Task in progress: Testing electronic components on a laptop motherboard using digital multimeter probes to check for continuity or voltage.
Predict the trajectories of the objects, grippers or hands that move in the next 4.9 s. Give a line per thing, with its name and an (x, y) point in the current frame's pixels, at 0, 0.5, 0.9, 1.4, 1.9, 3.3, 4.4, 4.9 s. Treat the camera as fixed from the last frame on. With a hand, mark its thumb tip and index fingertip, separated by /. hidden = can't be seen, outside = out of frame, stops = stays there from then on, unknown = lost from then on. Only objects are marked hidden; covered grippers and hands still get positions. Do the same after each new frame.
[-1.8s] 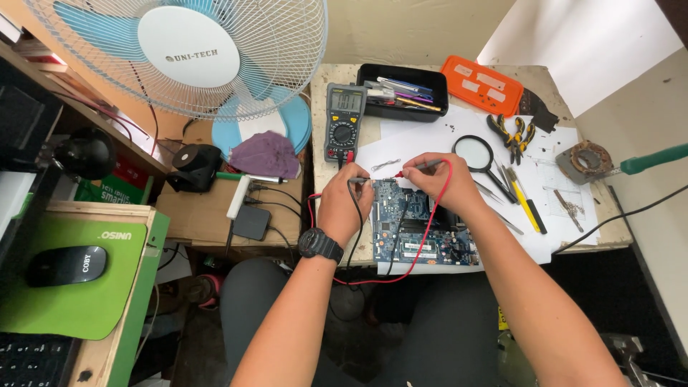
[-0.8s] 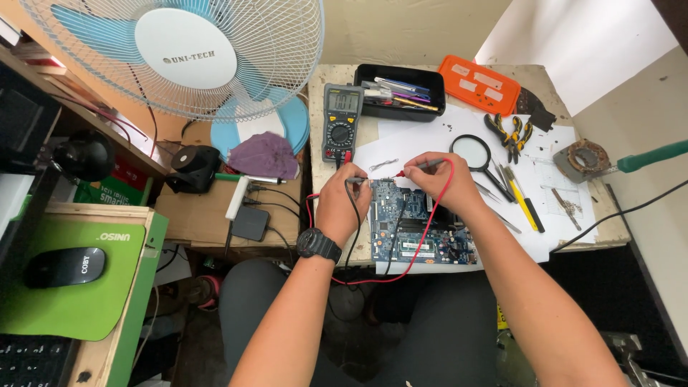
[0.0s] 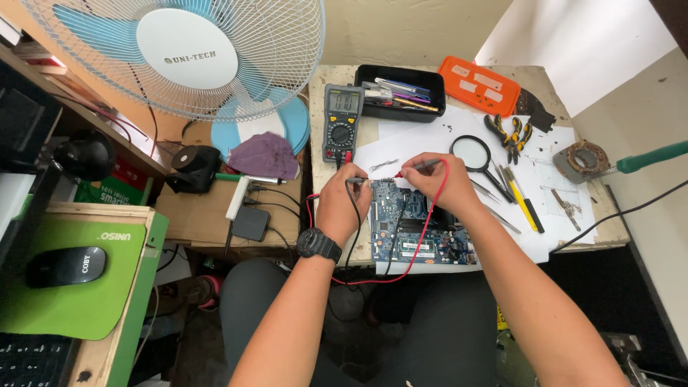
red multimeter probe: (417, 168) (418, 167) (419, 168) (419, 168) (423, 166) (421, 168) (422, 167) (433, 159)
right hand: (407, 174)/(405, 170) (406, 173)/(404, 170) (406, 174)/(405, 170) (407, 173)/(405, 170) (410, 171)/(409, 169) (406, 171)/(407, 169) (407, 170)/(408, 168) (415, 160)/(416, 160)

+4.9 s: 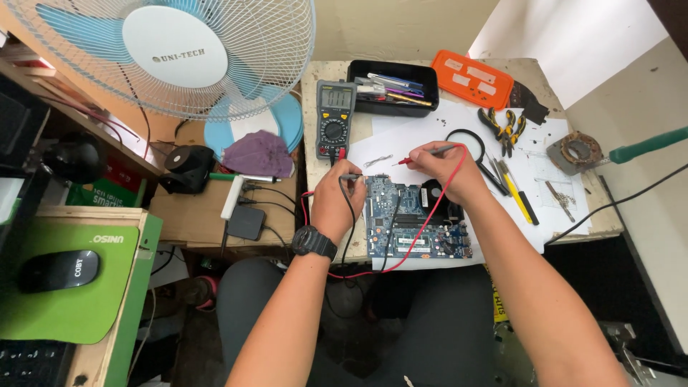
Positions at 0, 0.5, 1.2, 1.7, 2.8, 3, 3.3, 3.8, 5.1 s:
red multimeter probe: (427, 154) (433, 154) (432, 156) (449, 179) (434, 180) stops
right hand: (409, 155)/(411, 155) (416, 156)/(416, 153) (414, 157)/(416, 156) (433, 180)/(431, 176) (421, 182)/(420, 180) stops

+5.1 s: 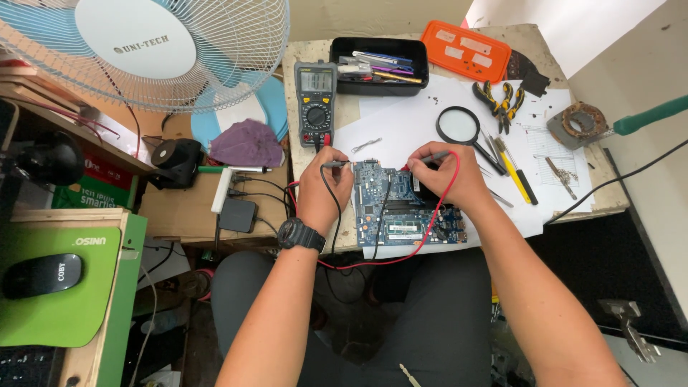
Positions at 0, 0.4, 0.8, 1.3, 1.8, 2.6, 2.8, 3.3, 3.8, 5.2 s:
red multimeter probe: (427, 160) (424, 160) (424, 160) (424, 160) (425, 160) (433, 156) (432, 156) (433, 156) (444, 158) (327, 308)
black multimeter probe: (335, 164) (335, 165) (336, 164) (336, 165) (336, 164) (336, 164) (336, 164) (335, 165) (336, 164) (300, 338)
left hand: (344, 167)/(345, 163) (345, 166)/(344, 162) (344, 166)/(345, 163) (346, 166)/(345, 162) (344, 166)/(345, 162) (345, 167)/(345, 163) (345, 166)/(345, 162) (345, 167)/(344, 163) (346, 167)/(344, 163) (290, 350)/(308, 306)
right hand: (412, 164)/(412, 162) (411, 165)/(410, 162) (410, 164)/(409, 162) (410, 165)/(409, 163) (411, 166)/(409, 163) (419, 160)/(419, 158) (420, 161)/(419, 160) (418, 160)/(418, 160) (429, 156)/(427, 151) (338, 319)/(318, 289)

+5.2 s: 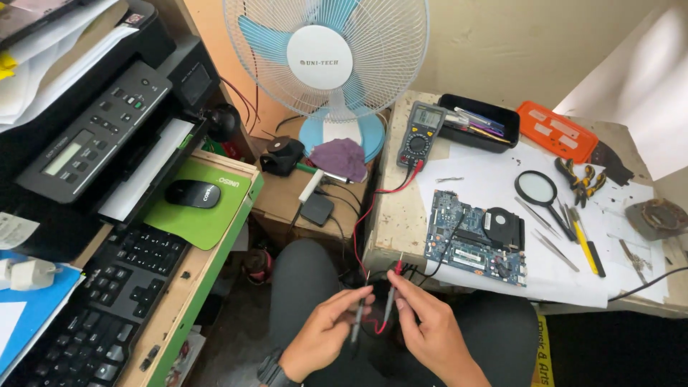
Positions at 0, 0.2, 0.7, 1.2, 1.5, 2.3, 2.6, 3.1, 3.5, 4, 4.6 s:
red multimeter probe: (392, 290) (397, 292) (445, 293) (426, 308) (347, 324) (405, 347) (422, 334) (445, 296) (430, 294) (420, 293) (405, 293)
black multimeter probe: (359, 312) (381, 302) (441, 296) (420, 311) (342, 330) (402, 328) (411, 320) (438, 295) (424, 295) (415, 294) (402, 295)
left hand: (347, 319)/(373, 287) (390, 311)/(399, 280) (432, 305)/(430, 305) (411, 318)/(411, 320) (326, 333)/(358, 307) (400, 339)/(422, 321) (405, 331)/(432, 317) (430, 281)/(439, 267) (424, 285)/(423, 272) (412, 285)/(411, 275) (397, 285)/(402, 272)
right hand: (399, 303)/(389, 273) (404, 303)/(399, 274) (450, 309)/(465, 279) (445, 328)/(450, 298) (427, 335)/(426, 304) (409, 342)/(391, 330) (413, 338)/(406, 337) (433, 302)/(422, 294) (423, 299)/(412, 290) (415, 298)/(406, 301) (408, 301)/(400, 282)

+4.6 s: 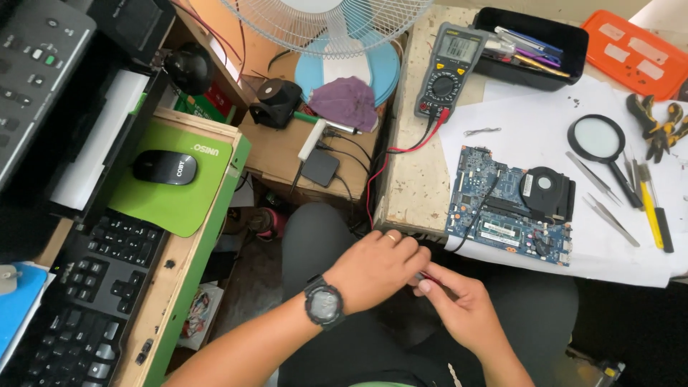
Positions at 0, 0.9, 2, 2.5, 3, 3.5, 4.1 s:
red multimeter probe: (420, 276) (401, 279) (455, 287) (555, 302) (579, 281) (600, 234) (572, 197)
black multimeter probe: (416, 278) (392, 276) (172, 277) (283, 222) (410, 179) (429, 148) (431, 137)
left hand: (411, 268)/(417, 254) (385, 284)/(390, 255) (132, 234)/(152, 238) (261, 213)/(273, 205) (410, 179)/(413, 164) (439, 150)/(436, 142) (441, 140)/(436, 135)
right hand: (424, 284)/(415, 261) (406, 292)/(395, 281) (459, 294)/(445, 282) (538, 288)/(548, 284) (559, 272)/(569, 261) (579, 229)/(591, 219) (551, 192)/(558, 180)

